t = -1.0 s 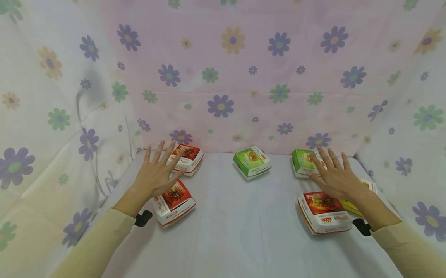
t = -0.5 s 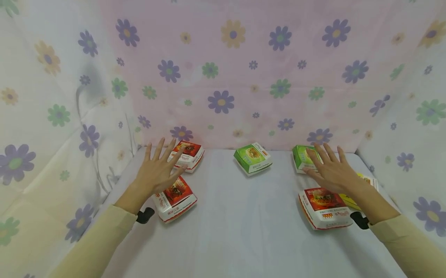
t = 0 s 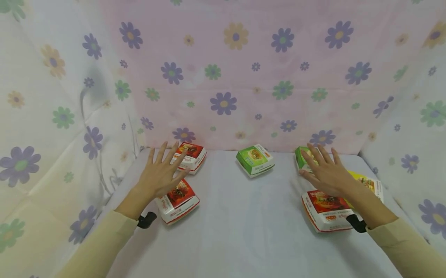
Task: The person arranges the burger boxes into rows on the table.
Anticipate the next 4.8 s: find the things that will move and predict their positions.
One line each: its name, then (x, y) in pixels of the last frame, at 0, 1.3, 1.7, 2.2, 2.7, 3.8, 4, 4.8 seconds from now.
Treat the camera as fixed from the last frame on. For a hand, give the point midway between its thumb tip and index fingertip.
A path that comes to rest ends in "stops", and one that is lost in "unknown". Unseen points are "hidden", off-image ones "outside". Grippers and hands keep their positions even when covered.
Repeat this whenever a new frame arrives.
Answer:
left hand: (183, 161) (185, 159) (178, 156) (173, 154) (170, 153) (166, 150) stops
right hand: (296, 162) (266, 166) (249, 166) (233, 166) (222, 166) (203, 164) (201, 164) (197, 161)

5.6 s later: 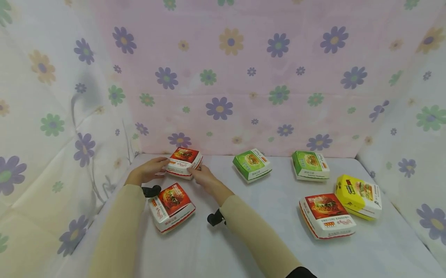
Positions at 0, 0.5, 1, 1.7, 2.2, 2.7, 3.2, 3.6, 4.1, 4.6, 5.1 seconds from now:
red and white burger box: (184, 162) (184, 162) (184, 162) (186, 159) (188, 155) (194, 153) (202, 155) (207, 156) (212, 161) stops
left hand: (164, 160) (164, 160) (165, 161) (167, 158) (172, 157) (177, 156) (184, 158) (190, 159) (195, 163) (196, 166) (197, 167)
right hand: (188, 168) (187, 168) (188, 167) (187, 163) (193, 162) (199, 160) (208, 161) (214, 162) (219, 165) (220, 168) (219, 170)

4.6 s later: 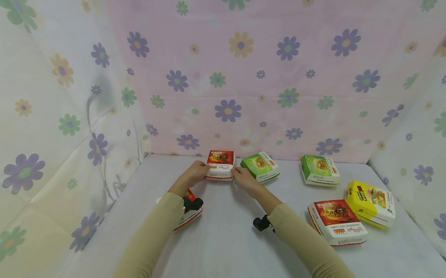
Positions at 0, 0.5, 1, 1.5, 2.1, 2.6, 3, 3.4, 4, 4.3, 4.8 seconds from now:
left hand: (204, 167) (204, 168) (201, 164) (195, 159) (182, 170) (170, 180) (164, 185) (162, 189) (164, 192) stops
right hand: (227, 170) (226, 172) (227, 172) (231, 170) (229, 182) (225, 196) (213, 207) (199, 211) (191, 210) stops

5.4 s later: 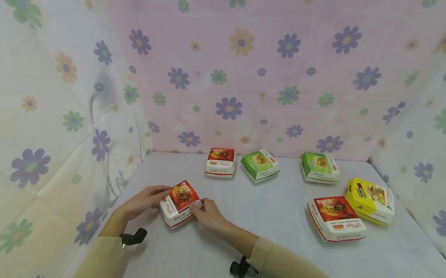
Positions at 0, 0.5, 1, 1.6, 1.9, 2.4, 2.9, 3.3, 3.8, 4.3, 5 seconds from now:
red and white burger box: (180, 204) (180, 204) (190, 200) (205, 197) (210, 197) stops
left hand: (166, 191) (167, 191) (174, 192) (188, 193) (194, 194) (196, 195) (195, 195) (196, 196) (195, 194) (189, 191) (194, 185)
right hand: (190, 204) (192, 201) (203, 194) (218, 187) (222, 186) (224, 186) (225, 187) (224, 187) (225, 187) (228, 187) (238, 188)

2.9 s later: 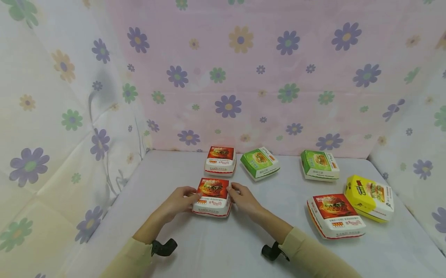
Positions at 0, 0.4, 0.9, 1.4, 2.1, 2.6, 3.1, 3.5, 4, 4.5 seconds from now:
left hand: (195, 194) (195, 195) (195, 192) (189, 189) (194, 184) (211, 180) (234, 173) (242, 164) (245, 166) (245, 167)
right hand: (224, 185) (224, 186) (225, 186) (228, 185) (237, 187) (253, 182) (270, 166) (276, 155) (268, 149) (263, 147)

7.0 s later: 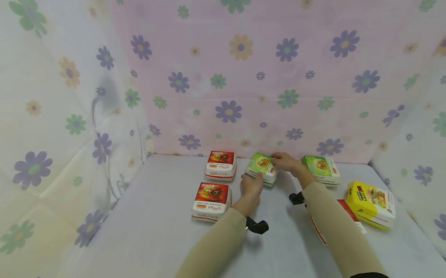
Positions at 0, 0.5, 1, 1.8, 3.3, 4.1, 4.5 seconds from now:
left hand: (246, 174) (246, 167) (246, 164) (247, 165) (280, 189) (302, 213) (306, 214)
right hand: (267, 158) (271, 165) (273, 169) (283, 168) (321, 200) (353, 217) (353, 218)

